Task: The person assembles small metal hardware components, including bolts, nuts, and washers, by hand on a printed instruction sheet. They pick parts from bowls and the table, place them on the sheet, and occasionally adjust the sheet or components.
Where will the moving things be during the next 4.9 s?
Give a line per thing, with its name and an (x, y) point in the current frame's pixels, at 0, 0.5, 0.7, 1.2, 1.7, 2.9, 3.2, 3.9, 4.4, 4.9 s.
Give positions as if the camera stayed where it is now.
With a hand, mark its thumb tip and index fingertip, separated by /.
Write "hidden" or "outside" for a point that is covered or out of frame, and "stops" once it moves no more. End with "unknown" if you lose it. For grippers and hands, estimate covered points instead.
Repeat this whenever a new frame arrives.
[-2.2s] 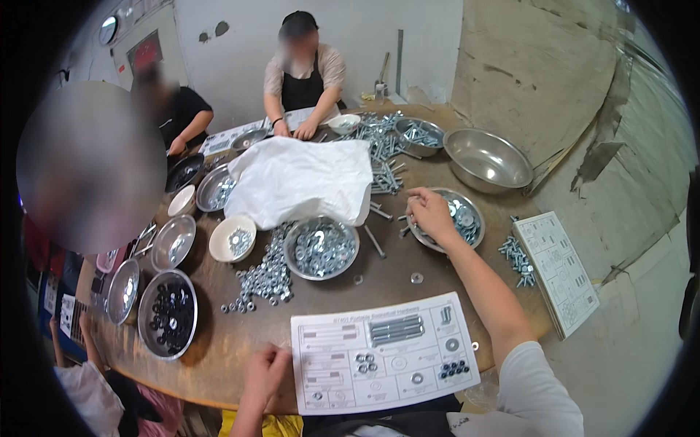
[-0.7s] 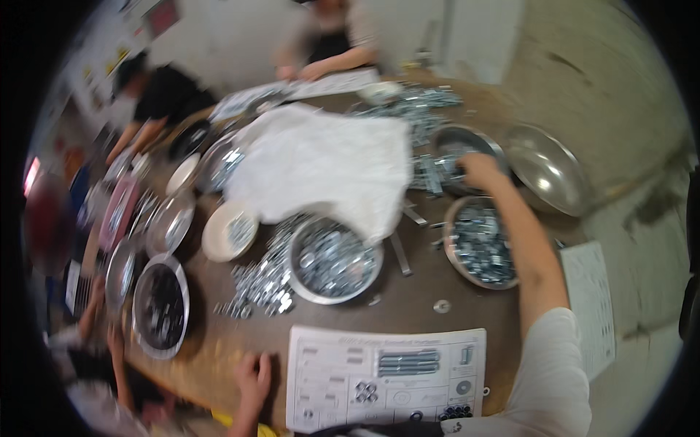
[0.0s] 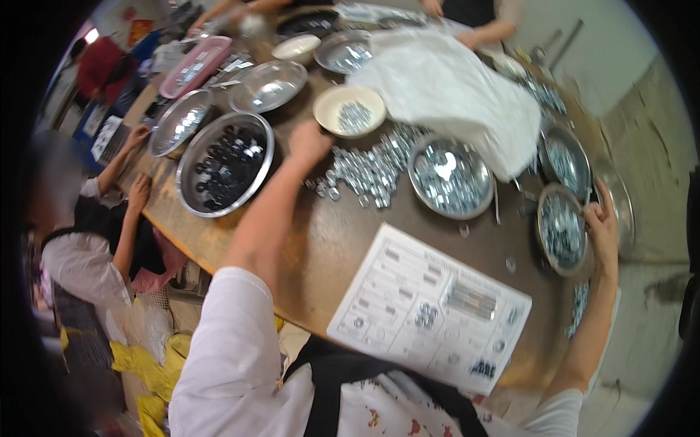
printed instruction sheet: (430, 309) (430, 309) (430, 309) (430, 309) (430, 309) (436, 311) (406, 316) (281, 281) (220, 256) (213, 238)
medium steel bolt: hidden (355, 213) (386, 272) (380, 288) (383, 287) (162, 242) stops
medium steel bolt: hidden (407, 316) (383, 298) (379, 292) (381, 292) (161, 246) stops
left hand: (332, 134)/(323, 129) (331, 236)/(338, 228) (364, 284)/(370, 276) (365, 309)/(372, 297) (362, 299)/(371, 291) (331, 304)/(331, 303) (311, 314)/(308, 309) (205, 284)/(205, 280) (161, 263)/(159, 255) (146, 250)/(150, 248)
right hand: (587, 210)/(594, 182) (413, 328)/(422, 320) (385, 321)/(393, 313) (386, 318)/(397, 307) (392, 319)/(400, 311) (531, 303)/(532, 301) (517, 292)/(515, 290) (378, 252)/(380, 250) (292, 236)/(292, 235) (276, 228)/(277, 212)

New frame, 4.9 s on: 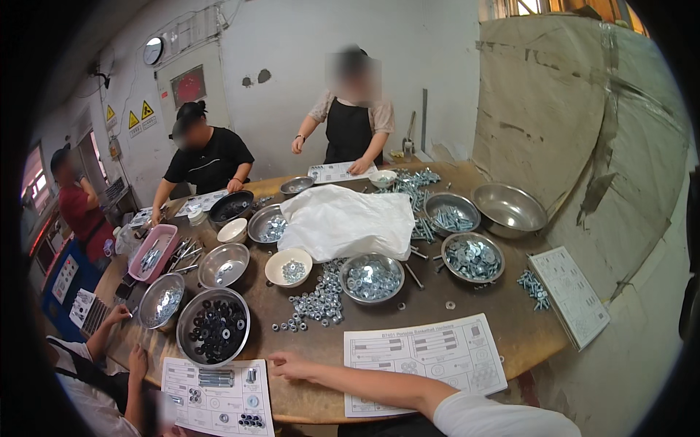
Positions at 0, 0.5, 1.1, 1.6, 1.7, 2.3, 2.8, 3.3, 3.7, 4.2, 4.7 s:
bunch of long steel bolts: hidden hidden hidden hidden hidden (404, 273) (408, 315) (415, 328) (416, 331) (422, 331) (433, 344)
bunch of long steel bolts: hidden hidden hidden hidden hidden hidden hidden hidden hidden (423, 261) (436, 334)
left hand: (154, 418)/(157, 417) (252, 436)/(262, 435) (329, 386)/(323, 374) (446, 338)/(438, 343) (448, 345)/(441, 350) (443, 340)/(439, 344) (414, 313)/(432, 317) (421, 317)/(427, 333) (428, 321)/(432, 335) (437, 328)/(442, 338) (439, 358)/(433, 336)
right hand: (269, 370)/(264, 360) (483, 331)/(482, 322) (496, 364)/(496, 351) (425, 268)/(424, 266) (419, 262)/(418, 259) (405, 284)/(415, 277) (415, 325)/(424, 322) (438, 264)/(439, 258) (431, 262)/(432, 261) (424, 267)/(425, 262) (452, 329)/(445, 319)

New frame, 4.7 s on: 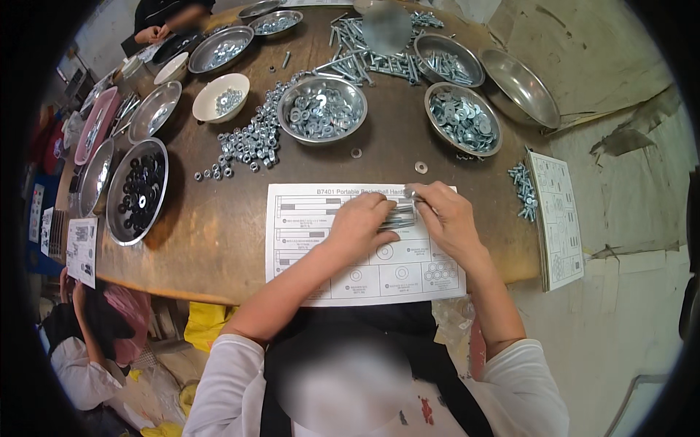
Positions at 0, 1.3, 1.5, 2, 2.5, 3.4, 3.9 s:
bunch of long steel bolts: (390, 220) (392, 220) (388, 215) (387, 218) (377, 216) (388, 217) (388, 217)
pair of short steel bolts: hidden hidden hidden hidden hidden (500, 173) (446, 219)
left hand: (395, 238)/(394, 205) (382, 229)/(378, 201) (381, 227)/(377, 197) (378, 230)/(373, 200) (365, 228)/(361, 189) (387, 257)/(389, 254) (424, 241)/(433, 229)
right hand: (420, 206)/(414, 190) (408, 242)/(429, 204) (401, 239)/(420, 199) (411, 230)/(421, 188) (448, 209)/(463, 181) (499, 176)/(503, 172) (450, 221)/(451, 212)

